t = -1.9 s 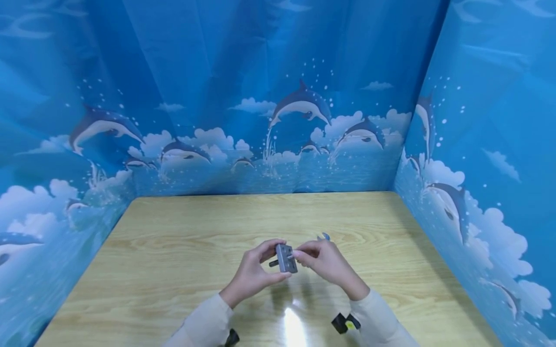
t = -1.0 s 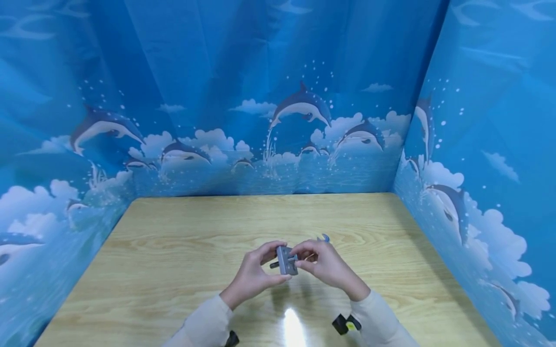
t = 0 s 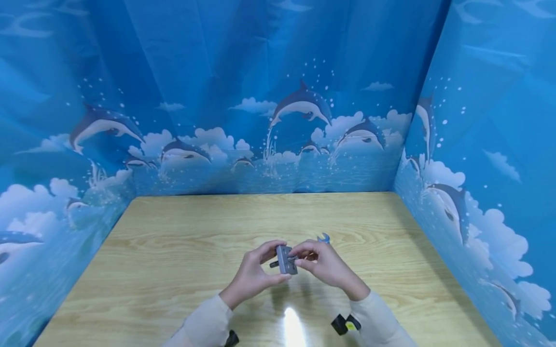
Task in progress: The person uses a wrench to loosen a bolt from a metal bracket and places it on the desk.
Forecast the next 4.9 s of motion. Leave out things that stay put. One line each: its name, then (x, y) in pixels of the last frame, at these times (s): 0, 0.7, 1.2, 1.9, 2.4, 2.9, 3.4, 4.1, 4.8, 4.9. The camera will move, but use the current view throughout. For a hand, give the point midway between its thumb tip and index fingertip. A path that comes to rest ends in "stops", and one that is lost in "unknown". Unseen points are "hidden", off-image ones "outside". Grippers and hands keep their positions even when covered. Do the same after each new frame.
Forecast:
gray metal bracket: (286, 260) (285, 260) (284, 262) (284, 255) (286, 255) (285, 254) (282, 250) stops
silver bolt: (293, 258) (292, 258) (291, 259) (291, 253) (293, 251) (291, 250) stops
left hand: (288, 260) (286, 260) (285, 261) (285, 254) (286, 253) (285, 250) stops
right hand: (292, 260) (294, 257) (292, 259) (292, 250) (291, 252) (289, 246) (293, 240) (291, 244) stops

